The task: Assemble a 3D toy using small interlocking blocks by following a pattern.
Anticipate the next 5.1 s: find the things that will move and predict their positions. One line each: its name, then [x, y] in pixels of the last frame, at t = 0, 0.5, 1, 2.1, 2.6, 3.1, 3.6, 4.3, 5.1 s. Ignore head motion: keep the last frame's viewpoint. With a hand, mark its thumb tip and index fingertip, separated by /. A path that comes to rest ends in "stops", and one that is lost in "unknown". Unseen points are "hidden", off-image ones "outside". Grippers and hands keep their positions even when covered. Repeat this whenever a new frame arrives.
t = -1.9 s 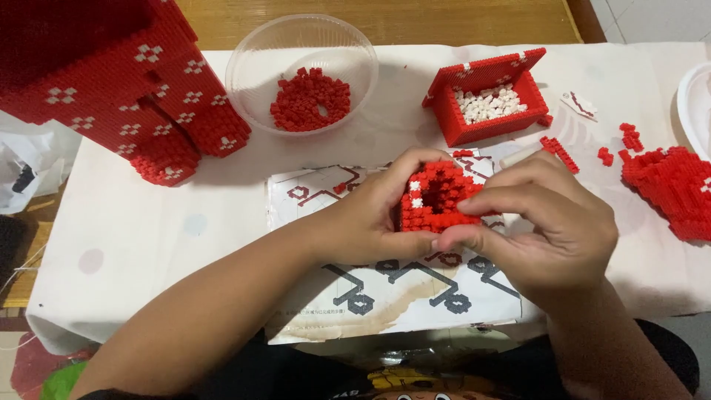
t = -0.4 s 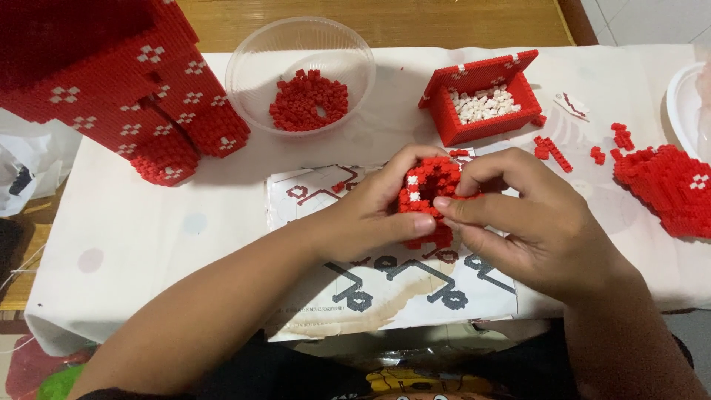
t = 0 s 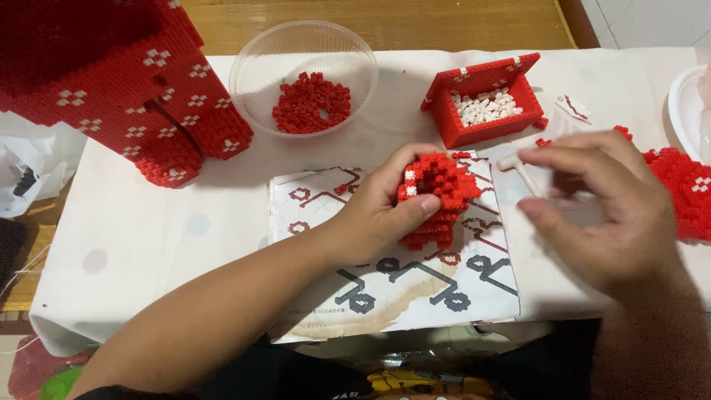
hollow red block assembly with two white rim studs: [435, 198] [433, 197] [429, 196] [436, 196] [436, 195] [434, 194] [438, 197] [440, 197] [414, 187]
small pale mallet: [524, 178] [543, 190] [522, 198] [621, 193] [580, 182] [518, 206] [639, 178] [630, 181] [488, 225]
left hand: [436, 198]/[444, 163] [442, 207]/[444, 167] [440, 202]/[443, 164] [439, 198]/[444, 159] [441, 199]/[446, 160] [443, 197]/[448, 162] [443, 200]/[447, 162] [441, 200]/[448, 163] [348, 116]/[445, 140]
right hand: [520, 205]/[527, 153] [568, 209]/[580, 199] [572, 223]/[544, 201] [638, 245]/[611, 246] [594, 234]/[579, 234] [603, 237]/[583, 230] [682, 239]/[668, 256] [640, 234]/[613, 236] [507, 244]/[515, 223]

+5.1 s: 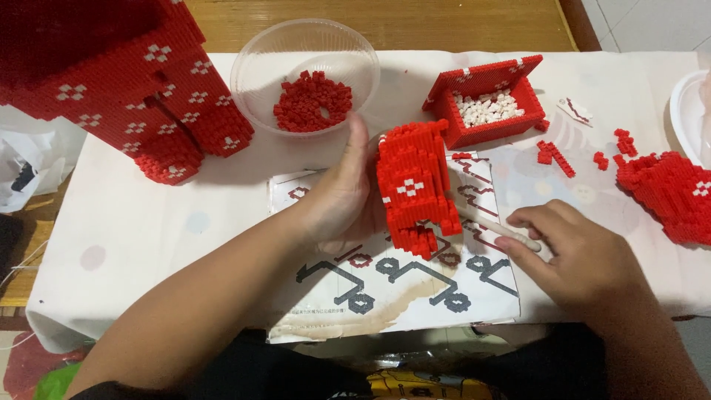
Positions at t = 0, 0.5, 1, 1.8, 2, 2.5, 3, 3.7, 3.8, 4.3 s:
hollow red block assembly with two white rim studs: [417, 187] [412, 187] [423, 190] [432, 220] [428, 215] [429, 215] [432, 218] [440, 228] stops
hollow red block assembly with white flower motifs: [671, 193] [673, 190] [659, 190] [518, 235] [536, 253] [538, 230] [524, 229] [526, 236] stops
small pale mallet: [489, 226] [493, 159] stops
left hand: [352, 115]/[448, 140] [383, 125]/[437, 138] [436, 235]/[449, 155] [440, 267]/[465, 204] [439, 262]/[462, 198] [440, 262]/[461, 196] [442, 267]/[464, 194] [448, 280]/[474, 202] stops
right hand: [507, 245]/[516, 224] [654, 202]/[659, 177] [618, 221]/[649, 175] [481, 272]/[527, 211] [494, 290]/[555, 231] [479, 267]/[542, 186] [485, 273]/[545, 198] [488, 291]/[550, 204] [487, 291]/[551, 204] [498, 299]/[555, 203]

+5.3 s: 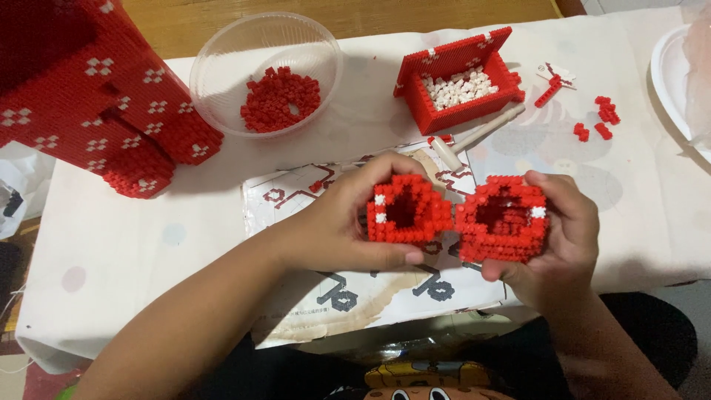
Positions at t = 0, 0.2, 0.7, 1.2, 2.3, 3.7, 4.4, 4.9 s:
hollow red block assembly with two white rim studs: [407, 210] [396, 196] [383, 197] [368, 202] [368, 220] [375, 205] [374, 210] [380, 213]
hollow red block assembly with white flower motifs: [502, 220] [535, 195] [555, 185] [541, 218] stops
left hand: [418, 258]/[423, 187] [407, 242]/[409, 177] [398, 235]/[397, 183] [381, 243]/[389, 195] [376, 267]/[392, 209] [393, 249]/[401, 189] [393, 253]/[402, 193] [397, 257]/[406, 200]
right hand: [490, 282]/[545, 178] [506, 239]/[561, 151] [541, 214]/[553, 140] [415, 123]/[412, 80] [293, 97]/[296, 111] [465, 232]/[455, 222] [459, 233]/[445, 219] [442, 248]/[441, 242]

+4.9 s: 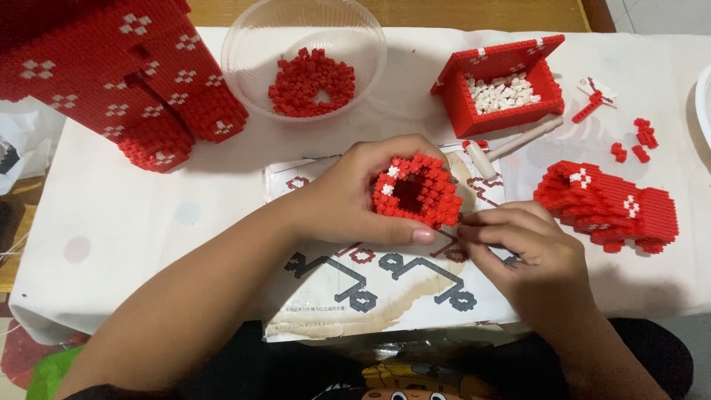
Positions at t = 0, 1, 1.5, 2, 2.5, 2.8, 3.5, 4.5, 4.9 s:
hollow red block assembly with two white rim studs: [416, 192] [431, 199] [431, 195] [435, 216] [432, 216] [433, 218] [435, 218] [420, 218] [420, 225]
tiny red block: hidden [487, 221] [541, 235] [460, 260] [448, 257] [453, 254] [457, 261] hidden hidden
left hand: [431, 238]/[442, 183] [442, 250]/[429, 174] [436, 239]/[459, 167] [427, 270]/[459, 184] [432, 278]/[455, 194] [434, 277]/[458, 202] [436, 277]/[461, 199] [439, 192]/[457, 209] [442, 190]/[466, 217]
right hand: [461, 238]/[462, 232] [478, 226]/[499, 220] [529, 240]/[548, 217] [452, 267]/[463, 246] [453, 253]/[453, 245] [453, 259]/[456, 236] [457, 266]/[462, 247] [456, 206]/[474, 182] [451, 204]/[471, 183]

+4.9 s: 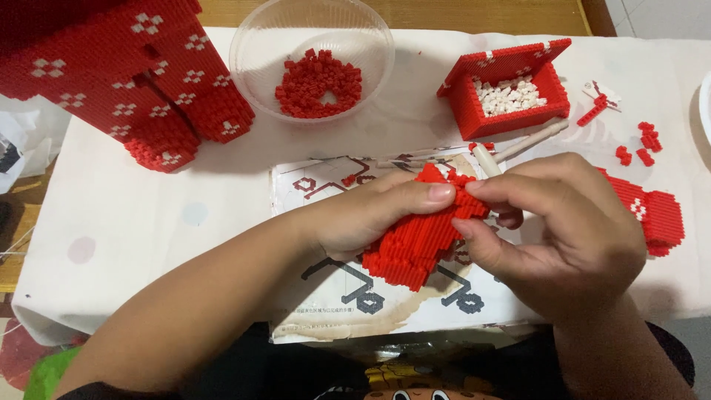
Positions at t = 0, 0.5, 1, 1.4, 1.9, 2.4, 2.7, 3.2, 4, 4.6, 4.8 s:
hollow red block assembly with two white rim studs: [424, 226] [423, 224] [440, 188] [440, 197] [439, 196] [440, 196] [439, 194] [435, 171] [439, 197] [426, 204] [420, 197]
hollow red block assembly with white flower motifs: [644, 213] [644, 213] [644, 213] [605, 198] [536, 219] [539, 222] [540, 223] [622, 189] [659, 219] stops
left hand: [448, 191]/[470, 218] [447, 194]/[466, 219] [455, 244]/[458, 177] [460, 253]/[460, 171] [463, 252]/[453, 173] [463, 252]/[453, 174] [465, 248]/[452, 172] [459, 223]/[447, 151] [458, 252]/[443, 167] [435, 242]/[431, 164] [433, 230]/[414, 166]
right hand: [457, 205]/[477, 184] [457, 210]/[476, 186] [537, 223]/[582, 142] [569, 227]/[607, 157] [491, 271]/[564, 193] [486, 274]/[563, 199] [487, 273]/[564, 197] [595, 211]/[607, 137] [594, 115]/[582, 107] [568, 118]/[569, 122] [576, 117]/[569, 125]

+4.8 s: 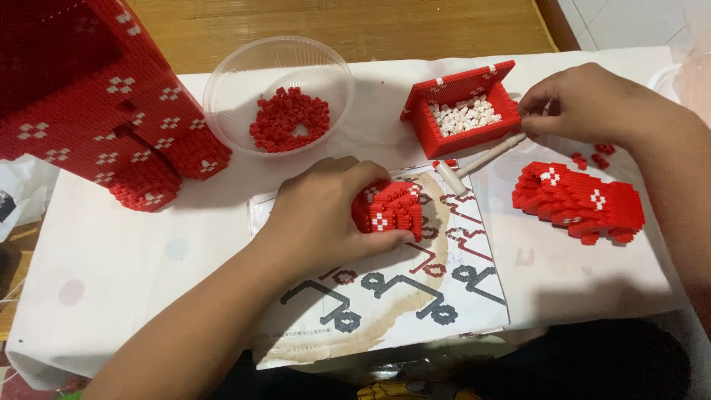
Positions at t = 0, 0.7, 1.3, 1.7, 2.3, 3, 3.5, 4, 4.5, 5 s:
hollow red block assembly with two white rim studs: [389, 209] [379, 199] [359, 219] stops
small red block cluster: [522, 123] [436, 194] [411, 194] [403, 208] [411, 213] [412, 180] [405, 184] [408, 188] [416, 200] [418, 205]
left hand: [403, 239]/[384, 181] [402, 204]/[381, 165] [400, 210]/[394, 186] [387, 230]/[384, 214] [392, 230]/[391, 219] [396, 216]/[389, 177] [391, 199]/[394, 177] [395, 206]/[390, 185] [403, 218]/[399, 197] [406, 218]/[401, 200]
right hand: [532, 124]/[528, 132] [442, 200]/[437, 164] [415, 201]/[420, 181] [411, 216]/[415, 188] [407, 199]/[423, 204] [416, 193]/[436, 178] [412, 187]/[419, 157] [411, 185]/[419, 173] [416, 196]/[426, 182] [420, 193]/[427, 190]

